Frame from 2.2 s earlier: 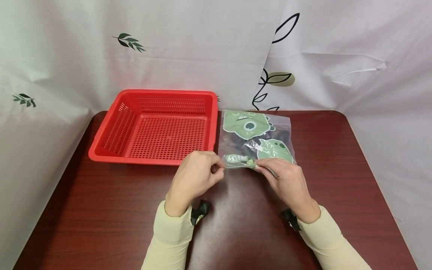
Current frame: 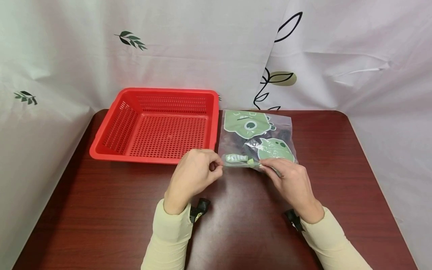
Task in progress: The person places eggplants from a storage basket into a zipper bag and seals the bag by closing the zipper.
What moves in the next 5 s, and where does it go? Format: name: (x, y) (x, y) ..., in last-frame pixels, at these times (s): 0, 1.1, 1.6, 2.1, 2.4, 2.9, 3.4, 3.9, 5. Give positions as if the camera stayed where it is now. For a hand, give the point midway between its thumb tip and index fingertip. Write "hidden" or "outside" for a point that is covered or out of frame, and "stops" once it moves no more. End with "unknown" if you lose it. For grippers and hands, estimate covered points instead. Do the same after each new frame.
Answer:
right hand: (258, 167) (262, 168) (263, 168) (265, 168) (266, 168) (269, 168) (272, 168) (273, 169) (275, 169)

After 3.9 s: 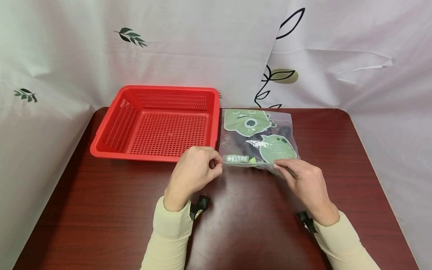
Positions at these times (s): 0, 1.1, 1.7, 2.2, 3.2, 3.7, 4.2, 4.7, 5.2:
right hand: (274, 166) (276, 167) (279, 167) (280, 167) (283, 167) (285, 168) (287, 169) stops

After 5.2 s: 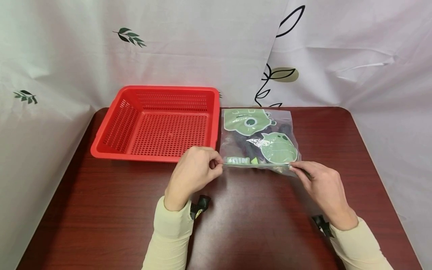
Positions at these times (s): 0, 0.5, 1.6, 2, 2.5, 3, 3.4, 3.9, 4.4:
right hand: (291, 168) (294, 169) (297, 169) (299, 169) (302, 169) (305, 169) (308, 170) (309, 168) (313, 171)

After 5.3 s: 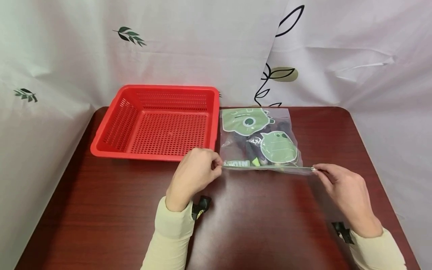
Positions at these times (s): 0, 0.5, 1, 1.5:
left hand: (216, 168) (213, 178) (209, 190) (208, 196)
right hand: (315, 172) (312, 180) (304, 193) (302, 201)

